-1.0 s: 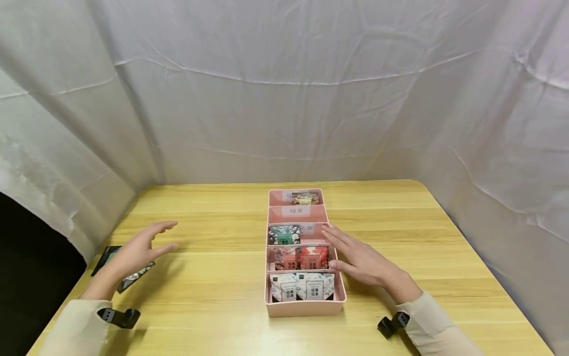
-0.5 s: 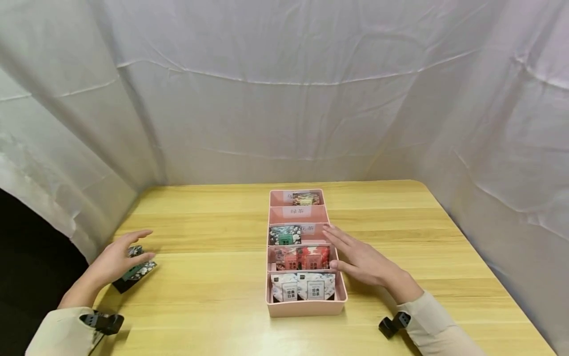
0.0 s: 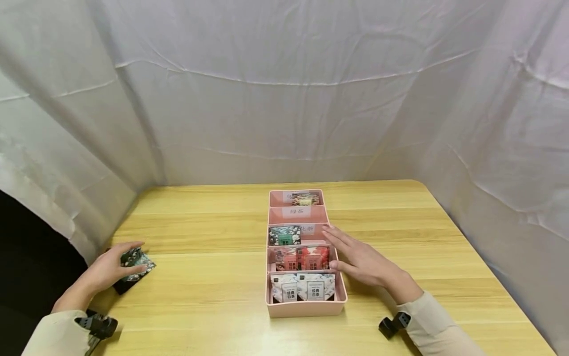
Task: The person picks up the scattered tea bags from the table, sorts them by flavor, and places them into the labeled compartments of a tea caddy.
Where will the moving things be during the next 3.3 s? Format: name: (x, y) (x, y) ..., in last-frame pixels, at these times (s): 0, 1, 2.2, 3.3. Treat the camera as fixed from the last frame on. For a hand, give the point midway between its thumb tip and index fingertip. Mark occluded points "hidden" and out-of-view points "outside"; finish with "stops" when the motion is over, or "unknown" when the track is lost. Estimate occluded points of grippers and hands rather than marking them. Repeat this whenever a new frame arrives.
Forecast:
dark green tea bag with white flower print: (134, 270) (138, 270) (170, 250) (224, 219)
left hand: (149, 255) (150, 255) (176, 233) (228, 205)

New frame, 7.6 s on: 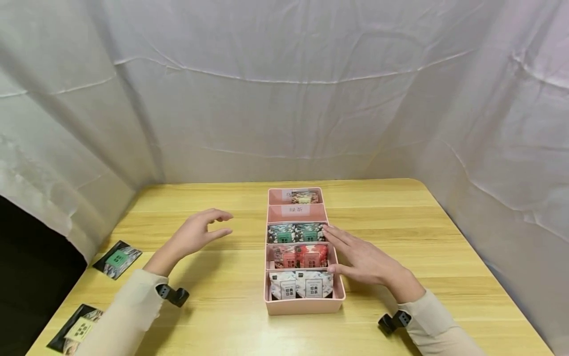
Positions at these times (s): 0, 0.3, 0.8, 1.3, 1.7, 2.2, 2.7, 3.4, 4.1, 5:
black tea bag with light green label: (117, 260) (117, 260) (117, 260) (117, 260) (117, 260) (125, 262) (135, 265) (161, 250) (193, 226) (242, 207)
left hand: (234, 224) (210, 226) (177, 235) (155, 242) (147, 248) (143, 251) (153, 253) (173, 236) (192, 214) (238, 193)

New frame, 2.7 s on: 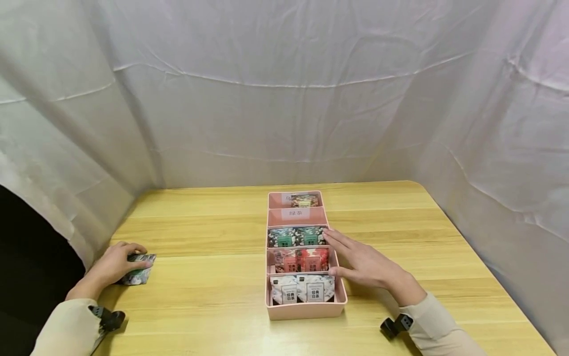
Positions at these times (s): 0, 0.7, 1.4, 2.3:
black tea bag with light green label: (134, 270) (162, 254) (194, 229) (244, 210)
left hand: (152, 259) (172, 241) (191, 219) (238, 197)

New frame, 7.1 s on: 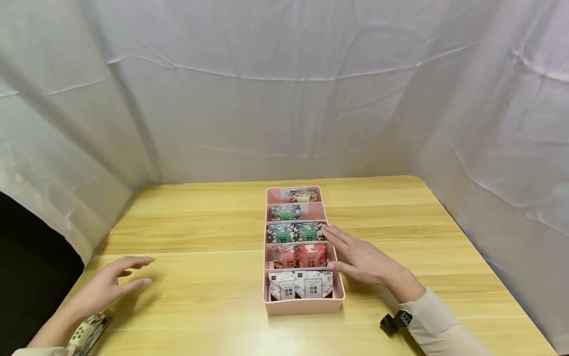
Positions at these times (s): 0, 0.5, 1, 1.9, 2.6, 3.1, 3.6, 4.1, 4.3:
black tea bag with yellow label: (84, 334) (84, 334) (84, 332) (124, 285) (167, 251) (192, 232) (218, 215) (239, 196) (250, 192)
left hand: (154, 268) (119, 300) (113, 306) (142, 272) (171, 236) (196, 213) (217, 199) (236, 182) (244, 179)

